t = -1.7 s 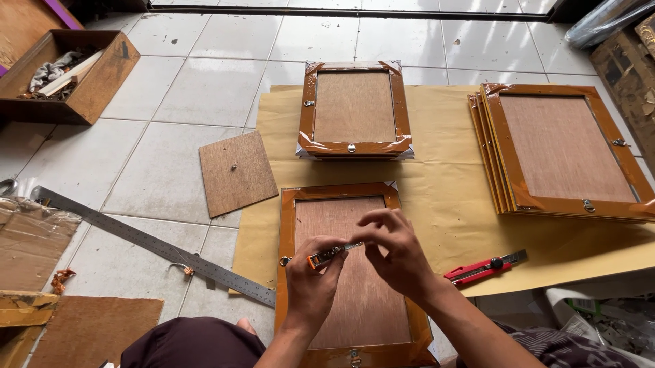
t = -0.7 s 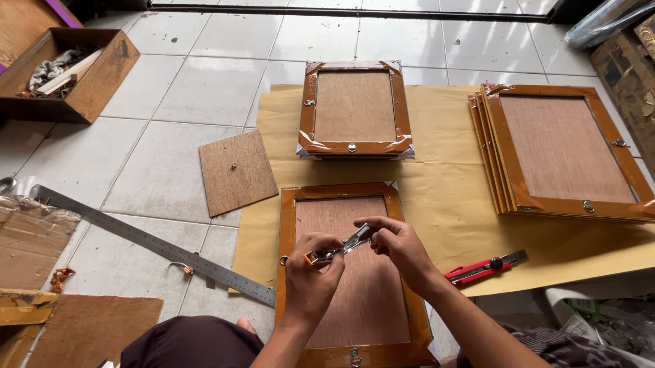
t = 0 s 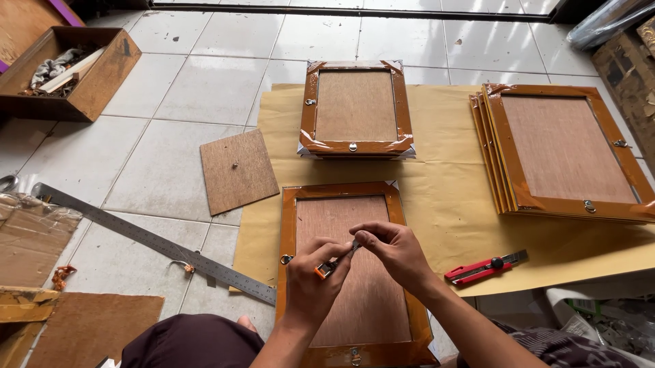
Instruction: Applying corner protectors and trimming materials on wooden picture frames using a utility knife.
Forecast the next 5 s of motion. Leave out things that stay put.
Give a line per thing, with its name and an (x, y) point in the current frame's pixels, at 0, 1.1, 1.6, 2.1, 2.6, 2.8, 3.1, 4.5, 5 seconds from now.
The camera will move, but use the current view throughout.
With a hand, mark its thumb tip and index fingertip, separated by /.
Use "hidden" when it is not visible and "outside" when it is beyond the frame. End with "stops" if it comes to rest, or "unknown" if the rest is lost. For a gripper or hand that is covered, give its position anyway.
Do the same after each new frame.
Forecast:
metal stapler with orange tip: (336, 261) (346, 264) (348, 267) (351, 263) (337, 260) (353, 253) (430, 258) (435, 257) (437, 255)
wooden picture frame with gold front: (351, 276) (351, 276) (351, 276) (351, 276) (351, 276) (351, 276) (344, 282) (252, 326) (243, 336)
white card corner protector: hidden hidden hidden hidden hidden hidden hidden (396, 231) (413, 230)
left hand: (351, 255)/(350, 249) (357, 268)/(359, 250) (358, 271)/(361, 253) (352, 267)/(357, 260) (367, 280)/(322, 246) (369, 287)/(331, 249) outside/(368, 315) (330, 257)/(325, 211) (383, 258)/(409, 252)
right hand: (358, 239)/(351, 233) (356, 253)/(350, 240) (357, 256)/(347, 236) (374, 239)/(348, 236) (335, 281)/(326, 261) (354, 246)/(347, 240) (443, 239)/(413, 238) (392, 248)/(397, 243) (408, 243)/(402, 232)

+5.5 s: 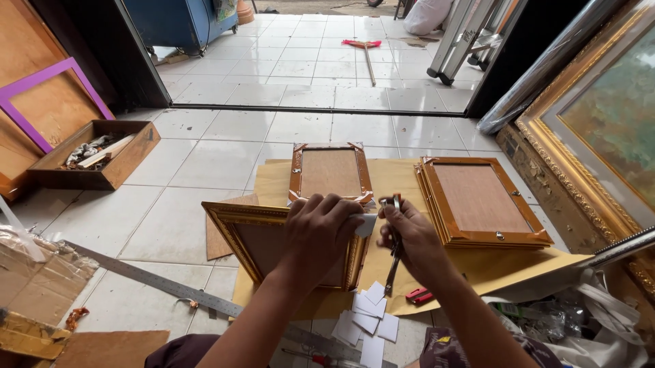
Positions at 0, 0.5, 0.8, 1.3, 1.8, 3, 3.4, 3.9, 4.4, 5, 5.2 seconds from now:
metal stapler with orange tip: (395, 243) (374, 281) (370, 292) (362, 286) (400, 250) (394, 271) (430, 245) (397, 239) (399, 239) (393, 242) (399, 240)
wooden picture frame with gold front: (289, 247) (262, 287) (259, 297) (259, 286) (295, 253) (297, 245) (297, 234) (298, 232) (298, 236) stops
white card corner protector: (363, 224) (360, 298) (359, 308) (361, 295) (373, 231) hidden hidden (374, 248) stops
white card corner protector: hidden hidden hidden hidden hidden (388, 293) (418, 200) (376, 213) (378, 216) (376, 216) (377, 222)
left hand: (362, 216)/(357, 211) (361, 300)/(352, 290) (363, 309)/(352, 298) (361, 297)/(344, 297) (265, 262)/(197, 263) (342, 242)/(323, 226) (363, 232)/(369, 208) (379, 219)/(359, 212) (379, 223)/(365, 213) (384, 224)/(365, 213) (381, 226)/(373, 204)
right hand: (392, 209)/(381, 204) (375, 313)/(355, 265) (366, 317)/(352, 280) (351, 298)/(356, 280) (378, 228)/(375, 226) (384, 285)/(387, 285) (425, 207)/(426, 204) (386, 223)/(385, 227) (380, 227)/(390, 213) (378, 234)/(385, 213) (381, 234)/(379, 221)

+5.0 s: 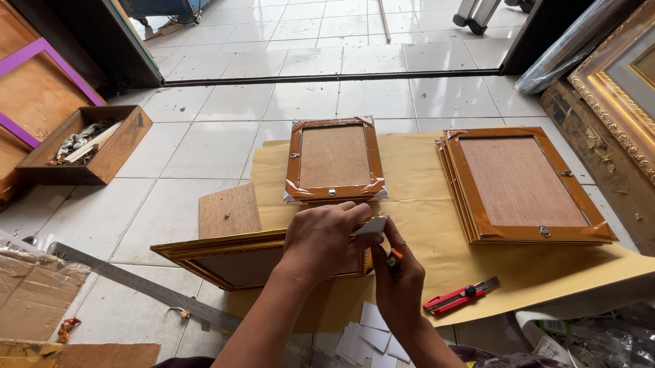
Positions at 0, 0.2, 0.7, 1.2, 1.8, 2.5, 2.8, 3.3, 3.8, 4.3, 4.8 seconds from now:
metal stapler with orange tip: (394, 261) (403, 254) (413, 309) (377, 351) (368, 357) (381, 349) (371, 290) (380, 297) (381, 297) (382, 345) outside
wooden picture frame with gold front: (268, 260) (268, 263) (259, 303) (231, 352) (224, 350) (214, 313) (231, 294) (249, 279) (237, 294) (204, 343) (200, 346)
white card corner protector: (372, 227) (373, 234) (365, 304) outside outside (344, 340) (345, 308) (353, 283) (354, 297) outside outside
left hand: (381, 239)/(357, 224) (377, 242)/(367, 213) (377, 288)/(368, 279) outside outside (339, 350)/(340, 336) (339, 301)/(340, 299) (349, 282)/(356, 275) (346, 300)/(342, 287) outside outside
right hand: (375, 250)/(385, 220) (380, 248)/(378, 230) (401, 273)/(387, 266) outside/(372, 342) outside/(359, 353) (347, 364)/(345, 337) (349, 291)/(354, 298) (358, 289)/(354, 270) (357, 300)/(359, 283) (377, 317)/(377, 348) outside/(326, 364)

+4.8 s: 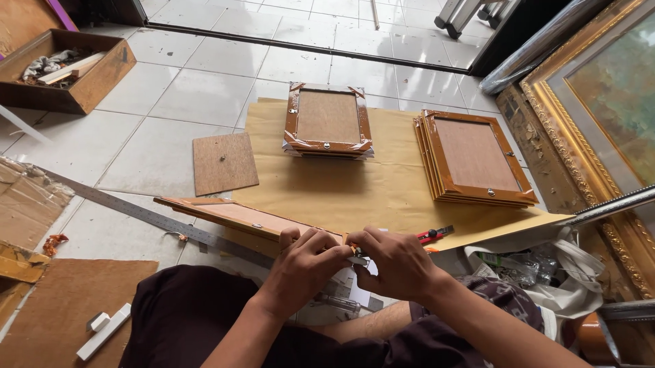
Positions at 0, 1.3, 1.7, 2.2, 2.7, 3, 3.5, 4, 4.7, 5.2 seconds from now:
metal stapler with orange tip: (358, 251) (407, 221) (428, 233) (395, 248) (409, 218) (434, 167) (419, 156) (419, 155) (413, 153) (417, 192)
wooden picture frame with gold front: (256, 221) (307, 193) (351, 185) (325, 185) (326, 173) (329, 165) (337, 150) (340, 139) (335, 139) (320, 168)
white card corner protector: (357, 261) (402, 189) (449, 205) hidden hidden hidden hidden hidden hidden hidden
white card corner protector: hidden (362, 253) (362, 253) (371, 245) (400, 208) (456, 105) (435, 98) (432, 87) (428, 84) (447, 108)
left hand: (346, 261)/(352, 251) (238, 201)/(185, 182) (318, 177)/(319, 167) (352, 175)/(335, 162) (361, 142)/(369, 111) (409, 165)/(378, 133) (403, 138)/(390, 120) (403, 123)/(374, 127) (402, 129)/(386, 113) (403, 158)/(396, 148)
right hand: (362, 268)/(352, 242) (417, 185)/(403, 184) (460, 199)/(449, 195) (367, 255)/(365, 234) (398, 209)/(395, 218) (437, 136)/(444, 117) (398, 149)/(414, 130) (397, 144)/(409, 135) (395, 145)/(399, 130) (423, 168)/(408, 156)

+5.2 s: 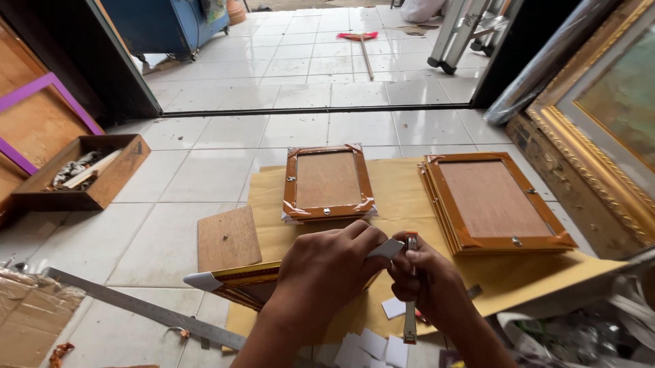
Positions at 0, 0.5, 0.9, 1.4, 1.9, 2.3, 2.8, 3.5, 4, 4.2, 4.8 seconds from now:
metal stapler with orange tip: (410, 286) (430, 356) outside outside outside (381, 332) (388, 306) (413, 319) (366, 314) outside outside
wooden picture frame with gold front: (281, 284) outside outside outside outside (225, 351) (251, 320) (251, 326) outside outside outside
white card corner protector: (386, 249) outside outside outside outside (332, 359) (343, 301) (345, 299) outside outside outside
left hand: (380, 257)/(370, 246) outside outside outside outside (339, 348)/(329, 329) (352, 302)/(337, 284) (337, 281)/(332, 282) (335, 365)/(318, 361) outside outside
right hand: (412, 256)/(394, 241) outside/(422, 356) outside outside outside (350, 336)/(361, 336) (366, 291)/(361, 274) (414, 254)/(388, 276) (361, 354)/(351, 304) outside outside

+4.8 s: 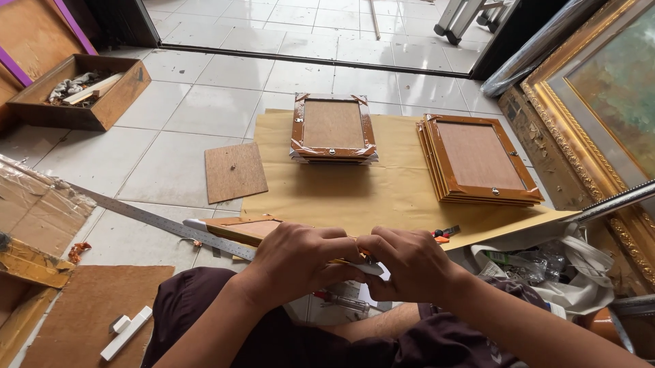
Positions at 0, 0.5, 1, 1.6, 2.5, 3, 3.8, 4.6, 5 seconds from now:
metal stapler with orange tip: (372, 254) (376, 244) (402, 197) (399, 193) (395, 190) (395, 160) (398, 241) (401, 256) (421, 258)
wooden picture frame with gold front: (276, 237) (278, 226) (318, 190) (330, 199) (331, 124) (342, 111) stops
white card corner protector: hidden hidden hidden (301, 161) (285, 63) (311, 70) (308, 78) stops
white card corner protector: hidden hidden hidden (379, 148) (361, 61) (368, 74) (368, 80) stops
white card corner protector: (368, 268) (372, 257) (387, 185) (403, 224) (386, 166) (379, 148) stops
left hand: (358, 275)/(368, 253) (363, 259)/(349, 250) (314, 166)/(295, 143) (258, 215)/(273, 221) (289, 136)/(278, 133) (321, 126)/(302, 118) (303, 236)/(291, 263) (314, 264)/(309, 256) (323, 265)/(319, 242)
right hand: (364, 272)/(361, 246) (361, 256)/(357, 237) (375, 203)/(381, 186) (383, 212)/(396, 195) (392, 162)/(383, 156) (378, 137)/(383, 137) (398, 249)/(391, 230) (397, 261)/(402, 259) (421, 210)/(420, 209)

